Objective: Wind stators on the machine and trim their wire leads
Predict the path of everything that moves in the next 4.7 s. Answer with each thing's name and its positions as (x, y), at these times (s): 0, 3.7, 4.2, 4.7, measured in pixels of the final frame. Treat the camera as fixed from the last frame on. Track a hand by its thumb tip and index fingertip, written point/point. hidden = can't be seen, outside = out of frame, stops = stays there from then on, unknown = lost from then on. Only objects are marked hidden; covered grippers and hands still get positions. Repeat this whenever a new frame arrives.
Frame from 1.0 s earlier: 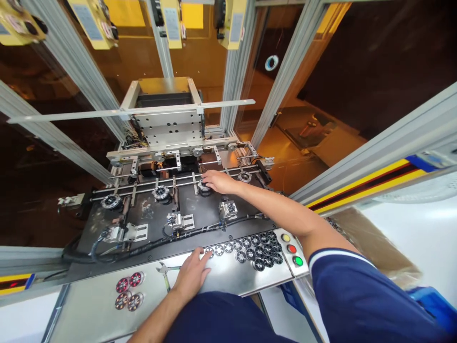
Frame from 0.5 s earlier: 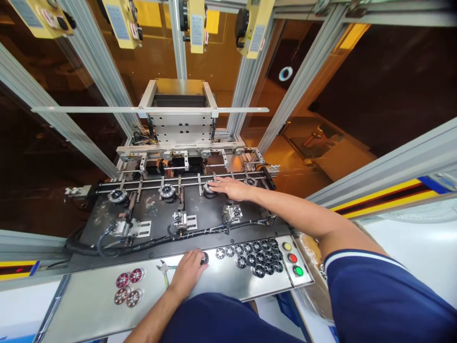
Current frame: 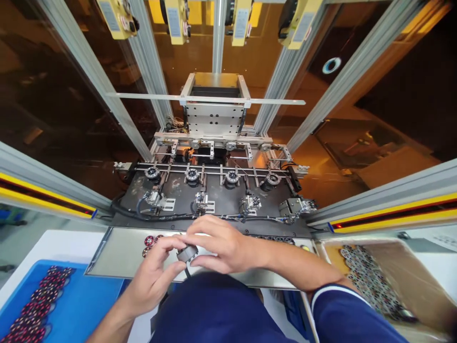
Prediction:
right hand: (194, 266)/(183, 240) (251, 182)/(232, 179) (248, 184)/(232, 180) (247, 183)/(231, 180)

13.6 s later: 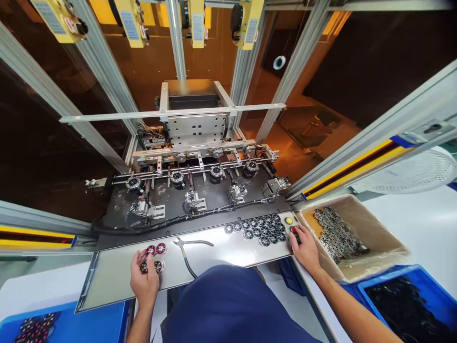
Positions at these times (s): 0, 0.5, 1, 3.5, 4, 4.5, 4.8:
left hand: (150, 254)/(139, 249) (150, 255)/(140, 250) (150, 256)/(140, 251) (102, 256)/(98, 243) (138, 194)/(136, 184) (140, 195)/(136, 185) (143, 192)/(135, 184)
right hand: (290, 235)/(291, 227) (289, 236)/(291, 228) (290, 240)/(290, 230) (136, 189)/(138, 186) unknown

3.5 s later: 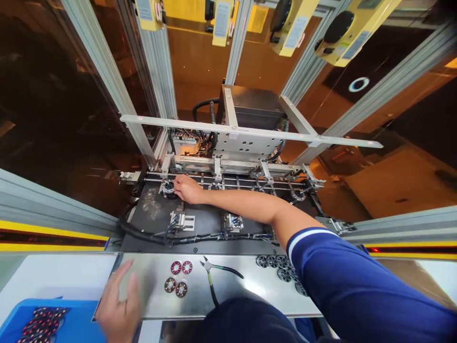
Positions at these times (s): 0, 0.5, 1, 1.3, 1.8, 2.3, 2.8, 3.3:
left hand: (138, 273)/(134, 255) (174, 201)/(172, 188) (175, 202)/(172, 188) (180, 200)/(171, 187) (206, 209)/(197, 192) (220, 205)/(218, 190) (218, 206)/(218, 190) (242, 202)/(231, 189)

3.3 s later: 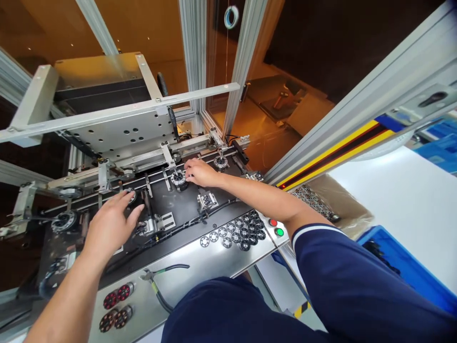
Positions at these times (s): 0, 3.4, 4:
left hand: (141, 205)/(133, 194) (220, 178)/(223, 162) (224, 183)/(227, 168)
right hand: (187, 182)/(187, 180) (226, 149)/(228, 150) (285, 187)/(282, 180)

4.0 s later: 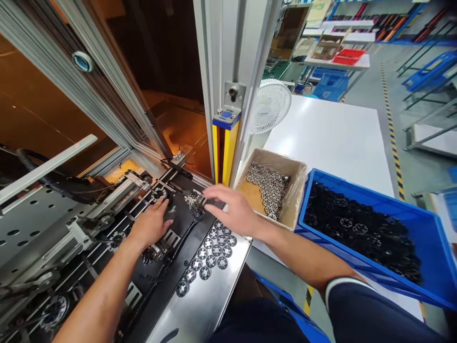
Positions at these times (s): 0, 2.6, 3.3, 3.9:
left hand: (169, 218)/(168, 199) outside outside outside
right hand: (205, 204)/(201, 198) (251, 246)/(251, 233) outside outside

